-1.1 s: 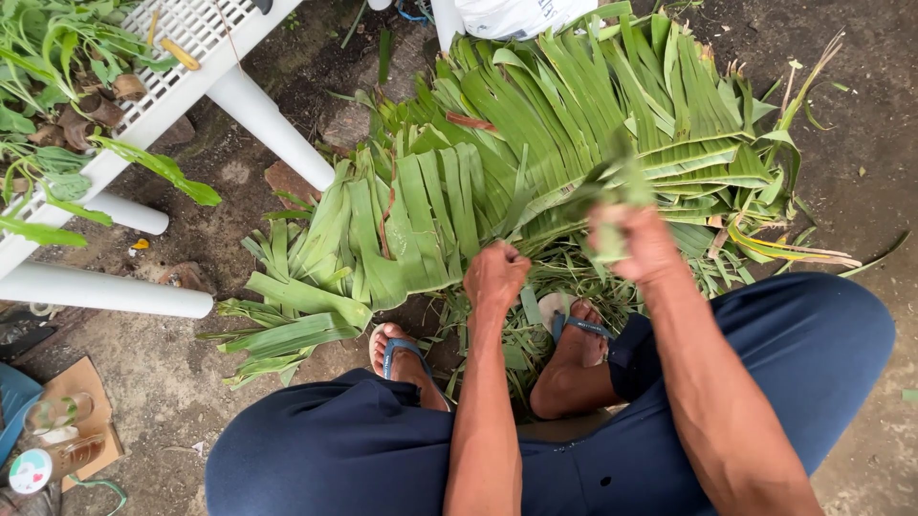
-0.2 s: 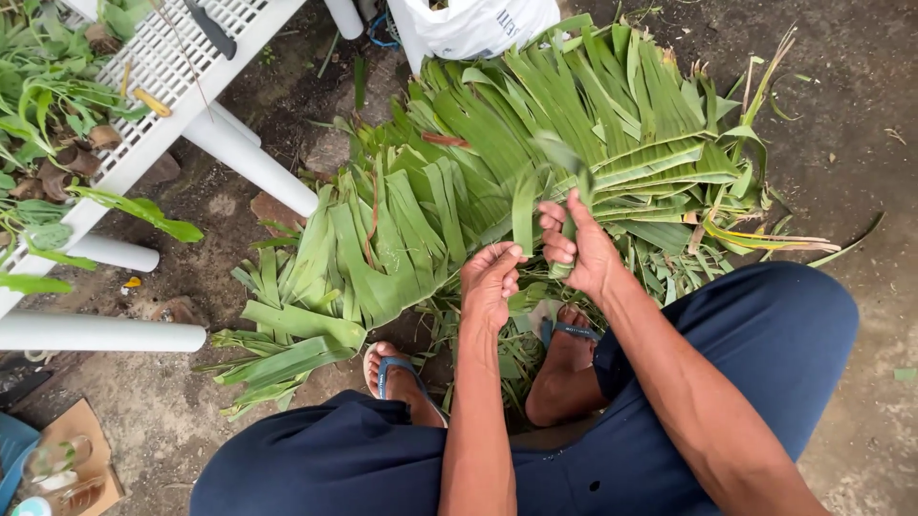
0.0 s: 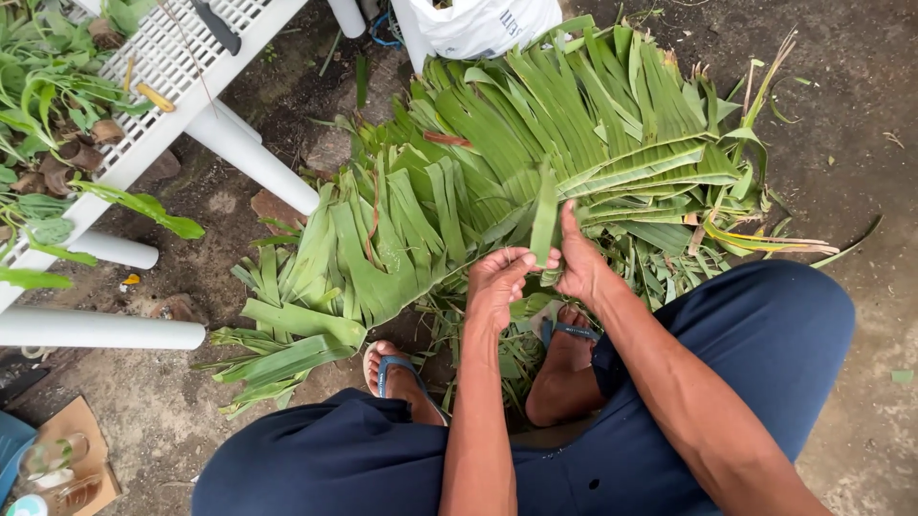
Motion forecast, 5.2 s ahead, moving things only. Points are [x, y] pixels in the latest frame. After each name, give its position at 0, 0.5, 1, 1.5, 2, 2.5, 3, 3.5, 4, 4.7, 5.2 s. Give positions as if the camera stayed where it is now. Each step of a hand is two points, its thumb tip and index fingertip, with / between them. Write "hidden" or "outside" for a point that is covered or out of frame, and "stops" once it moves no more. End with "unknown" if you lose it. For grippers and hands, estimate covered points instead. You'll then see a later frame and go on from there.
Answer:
bunch of banana leaf strips: [554, 222] [553, 212] [533, 227] [549, 218] [549, 220] [538, 218] [547, 209] [548, 207] [555, 190] [586, 198] [554, 199]
left hand: [532, 258]/[528, 256] [529, 258]/[524, 252] [457, 254]/[467, 247] [460, 254]/[469, 248] [538, 273]/[535, 267] [485, 246]/[489, 246] [495, 249]/[487, 244] [496, 258]/[482, 251] [503, 258]/[490, 253] [497, 248]/[489, 248] [508, 251]/[495, 250]
right hand: [573, 206]/[539, 233] [540, 206]/[523, 225] [516, 223]/[500, 232] [513, 231]/[506, 224] [518, 252]/[547, 271] [519, 257]/[524, 258] [521, 252]/[525, 245] [512, 247]/[516, 238] [516, 232]/[518, 218] [549, 203]/[544, 218] [527, 243]/[533, 242]

